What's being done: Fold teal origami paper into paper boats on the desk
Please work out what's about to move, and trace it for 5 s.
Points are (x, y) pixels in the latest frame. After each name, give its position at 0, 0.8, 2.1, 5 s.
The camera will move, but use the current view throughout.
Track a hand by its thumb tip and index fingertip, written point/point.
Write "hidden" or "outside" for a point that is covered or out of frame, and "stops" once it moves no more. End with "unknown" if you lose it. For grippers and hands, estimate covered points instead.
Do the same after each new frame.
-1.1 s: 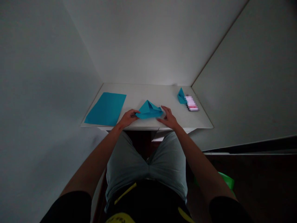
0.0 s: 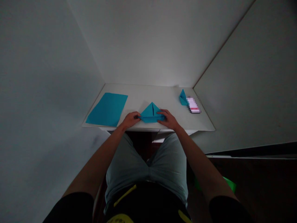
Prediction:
left hand: (140, 119)/(141, 118) (142, 121)/(144, 117) (145, 122)/(151, 120) (150, 122)/(153, 121)
right hand: (158, 121)/(157, 113) (158, 125)/(157, 115) (159, 121)/(157, 119) (162, 126)/(161, 117)

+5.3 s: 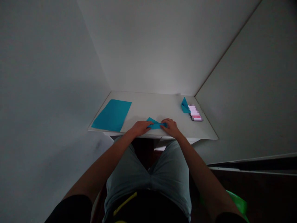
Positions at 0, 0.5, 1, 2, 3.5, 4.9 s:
folded teal paper boat: (155, 124) (151, 124) (151, 124) (148, 126) stops
left hand: (150, 128)/(153, 124) (146, 131)/(147, 127) (146, 126)/(148, 126) (141, 133)/(140, 124) (141, 128)/(141, 125) (137, 131)/(139, 126)
right hand: (160, 125)/(160, 124) (159, 130)/(160, 122) (157, 131)/(158, 122) (157, 136)/(156, 126) (162, 128)/(161, 127) (160, 133)/(157, 131)

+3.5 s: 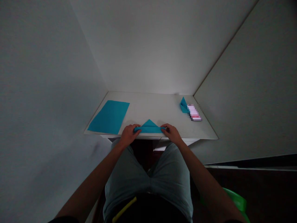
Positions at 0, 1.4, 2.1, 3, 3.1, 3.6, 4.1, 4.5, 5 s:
left hand: (140, 129)/(140, 126) (135, 133)/(137, 127) (139, 135)/(143, 131) (143, 137)/(150, 132) (144, 138)/(149, 131) (139, 131)/(140, 130) (141, 122)/(142, 120) (140, 125)/(143, 124) (142, 124)/(142, 122)
right hand: (161, 129)/(161, 127) (159, 134)/(157, 132) (160, 134)/(158, 129) (160, 137)/(153, 131) (159, 139)/(154, 131) (161, 131)/(160, 130) (164, 124)/(162, 122) (165, 126)/(161, 124) (161, 124)/(161, 122)

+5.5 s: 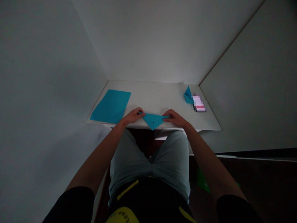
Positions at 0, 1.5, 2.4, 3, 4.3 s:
folded teal paper boat: (153, 120) (156, 113) stops
left hand: (145, 114)/(142, 114) (156, 112)/(156, 111) (151, 112)/(150, 110) (147, 110)/(149, 111) (152, 111)/(151, 110)
right hand: (163, 120)/(163, 117) (160, 116)/(161, 112) (161, 114)/(160, 113) (165, 113)/(163, 113) (160, 112)/(161, 111)

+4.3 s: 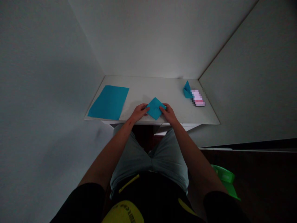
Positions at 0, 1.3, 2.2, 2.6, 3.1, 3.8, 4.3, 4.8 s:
left hand: (151, 107)/(150, 106) (150, 111)/(150, 107) (147, 106)/(148, 108) (150, 110)/(149, 107) (150, 110)/(149, 107) (157, 114)/(154, 110) (158, 114)/(155, 110) (150, 109)/(154, 104)

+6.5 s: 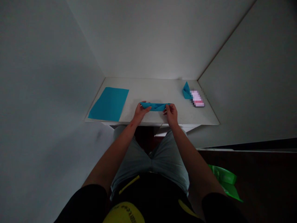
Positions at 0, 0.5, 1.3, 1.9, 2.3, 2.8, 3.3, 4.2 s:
folded teal paper boat: (156, 107) (156, 110) (154, 109) (156, 106) (157, 106) (181, 95) stops
flat teal paper sheet: (110, 104) (110, 104) (110, 104) (110, 104) (110, 104) (110, 104) (109, 103) (151, 100)
left hand: (150, 106)/(146, 103) (152, 109)/(150, 108) (153, 112)/(150, 112) (147, 105)/(144, 108) (147, 103)/(147, 104) (149, 104)/(149, 106) (122, 117)/(113, 105) (132, 105)/(133, 106)
right hand: (166, 105)/(168, 107) (158, 110)/(162, 113) (158, 112)/(161, 113) (160, 110)/(164, 103) (166, 111)/(165, 111) (181, 105)/(186, 97) (177, 107)/(179, 103) (182, 103)/(181, 104)

